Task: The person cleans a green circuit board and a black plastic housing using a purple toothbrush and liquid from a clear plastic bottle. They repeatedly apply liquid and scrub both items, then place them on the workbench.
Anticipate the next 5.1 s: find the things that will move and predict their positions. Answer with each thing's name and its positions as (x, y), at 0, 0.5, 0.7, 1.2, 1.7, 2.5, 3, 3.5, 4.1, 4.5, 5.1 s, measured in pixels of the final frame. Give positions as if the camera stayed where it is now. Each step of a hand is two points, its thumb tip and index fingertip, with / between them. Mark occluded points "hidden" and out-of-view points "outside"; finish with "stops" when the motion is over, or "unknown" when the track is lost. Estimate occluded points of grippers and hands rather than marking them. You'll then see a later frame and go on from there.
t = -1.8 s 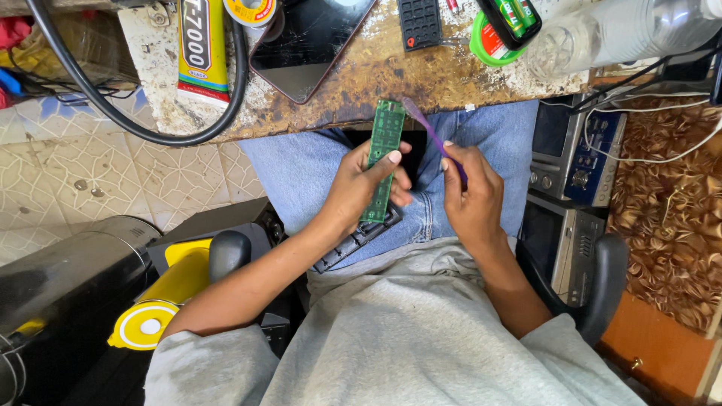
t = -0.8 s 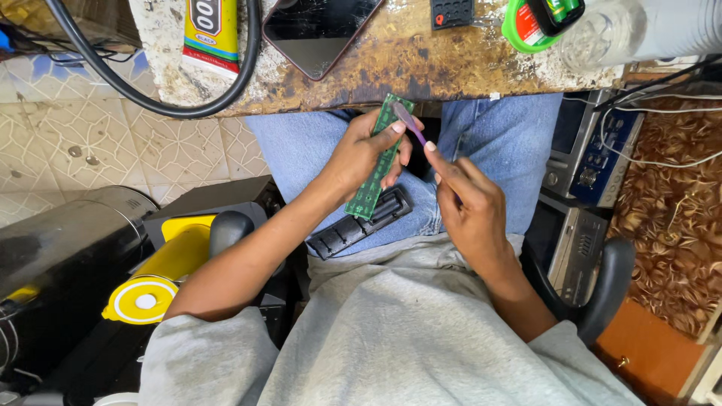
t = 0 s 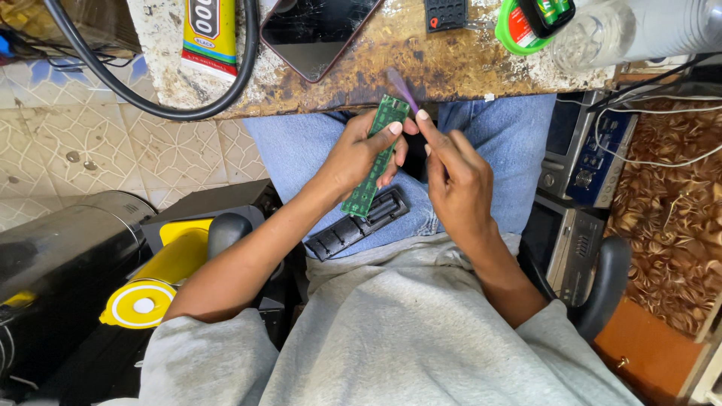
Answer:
purple toothbrush: (421, 115) (416, 132) (448, 107) (422, 126) (428, 117) (450, 139) (448, 141) (444, 111) (427, 122) (423, 128) (431, 117)
right hand: (433, 147)/(418, 115) (441, 155)/(422, 129) (458, 144)/(441, 115) (448, 145)/(423, 129) (452, 138)/(427, 119) (470, 158)/(447, 140) (468, 161)/(444, 143) (458, 138)/(435, 115) (449, 145)/(425, 123) stops

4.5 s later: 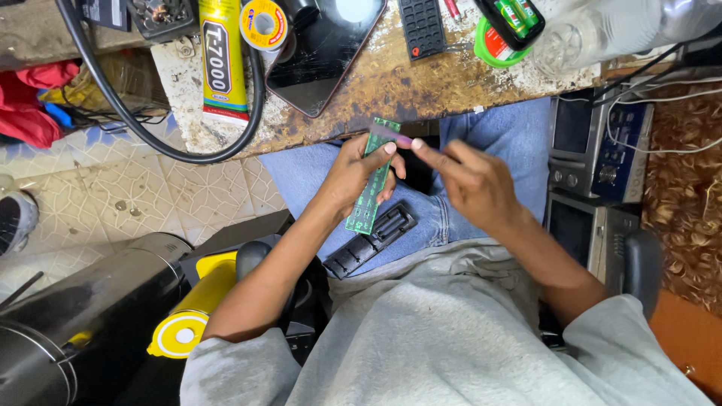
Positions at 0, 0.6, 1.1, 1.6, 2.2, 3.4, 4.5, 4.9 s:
purple toothbrush: (417, 145) (423, 135) (405, 152) (434, 151) (433, 149) (436, 47) (440, 41) (440, 41)
right hand: (443, 164)/(414, 148) (443, 162)/(417, 144) (433, 171)/(405, 152) (459, 171)/(430, 154) (457, 169)/(430, 152) (454, 76)/(443, 36) (577, 48)/(695, 49) (592, 54)/(693, 59)

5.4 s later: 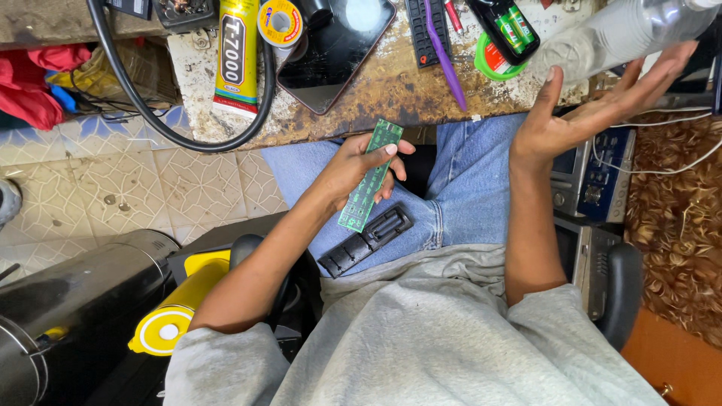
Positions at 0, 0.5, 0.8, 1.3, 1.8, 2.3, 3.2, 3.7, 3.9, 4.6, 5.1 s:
purple toothbrush: (444, 56) (444, 56) (444, 56) (444, 56) (444, 56) (444, 56) (444, 56) (444, 56) (444, 56) (472, 43) (420, 149)
clear plastic bottle: (618, 35) (618, 35) (624, 31) (503, 107) (482, 125) (488, 130) (482, 127) (611, 58) (590, 60) stops
right hand: (556, 75)/(666, 71) (551, 88)/(632, 76) (560, 59)/(668, 54) (487, 124)/(498, 75) (480, 145)/(460, 102) (484, 151)/(464, 105) (472, 142)/(476, 95) (583, 74)/(667, 59) (575, 80)/(662, 84) (472, 63)/(469, 52) (450, 154)/(424, 140)

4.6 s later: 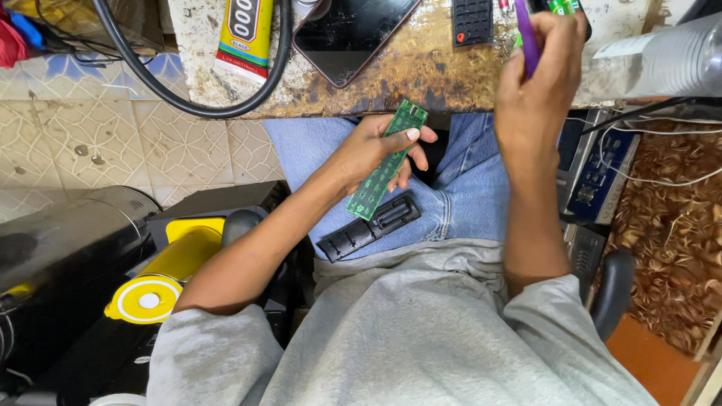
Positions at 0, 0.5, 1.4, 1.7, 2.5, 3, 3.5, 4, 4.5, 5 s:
purple toothbrush: (525, 25) (443, 137) (455, 124) (470, 138) (456, 132) (462, 137) (460, 137) (459, 145) (483, 157) (455, 138)
right hand: (522, 49)/(523, 35) (478, 147)/(451, 128) (475, 144)/(452, 119) (497, 158)/(474, 135) (478, 151)/(458, 127) (481, 156)/(464, 131) (476, 156)/(461, 131) (478, 163)/(464, 138) (499, 177)/(486, 151) (471, 159)/(449, 137)

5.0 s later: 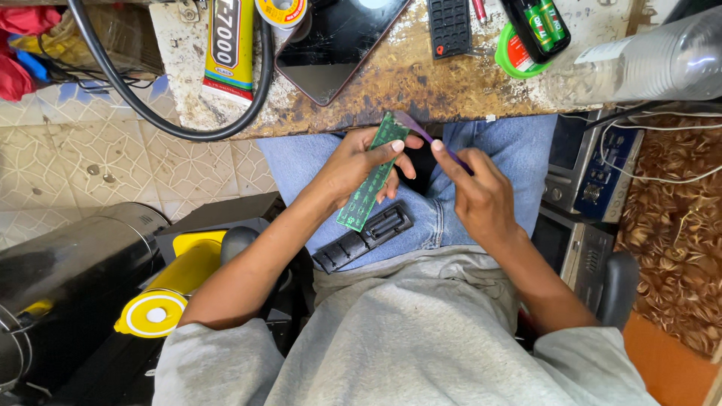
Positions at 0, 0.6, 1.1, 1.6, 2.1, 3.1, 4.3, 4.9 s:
purple toothbrush: (441, 149) (429, 154) (434, 146) (435, 144) (424, 158) (433, 139) (445, 142) (437, 160)
right hand: (459, 169)/(434, 149) (448, 173)/(422, 152) (452, 169)/(424, 149) (456, 173)/(426, 150) (447, 181)/(420, 157) (451, 174)/(426, 148) (461, 174)/(438, 149) (460, 185)/(437, 162)

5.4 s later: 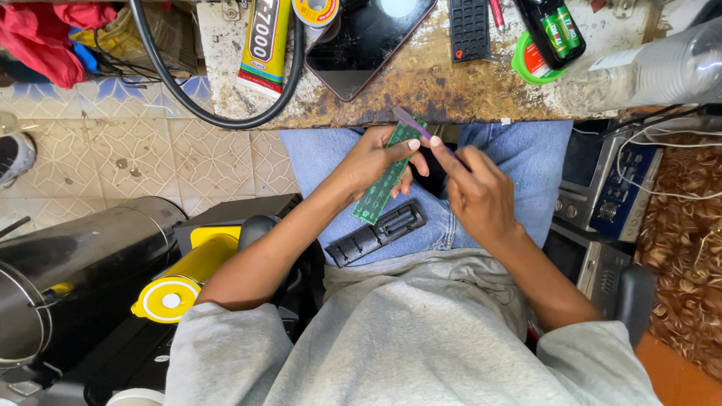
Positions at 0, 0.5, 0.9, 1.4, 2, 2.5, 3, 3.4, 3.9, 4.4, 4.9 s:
purple toothbrush: (438, 142) (459, 158) (485, 159) (475, 161) (441, 165) (415, 236) (427, 213) (439, 197) (431, 207) (461, 88) (469, 55)
left hand: (419, 144)/(429, 141) (419, 145)/(430, 143) (419, 146)/(433, 143) (401, 113)/(436, 141) (398, 110)/(437, 139) (389, 110)/(432, 142) (388, 109)/(430, 142) (388, 107)/(429, 141) (387, 104)/(432, 132) stops
right hand: (456, 168)/(432, 144) (479, 185)/(456, 160) (504, 188)/(481, 164) (488, 185)/(473, 160) (462, 185)/(440, 169) (444, 243)/(415, 235) (448, 228)/(426, 216) (453, 223)/(438, 203) (446, 224)/(430, 201) (463, 130)/(471, 89) (474, 88)/(485, 48)

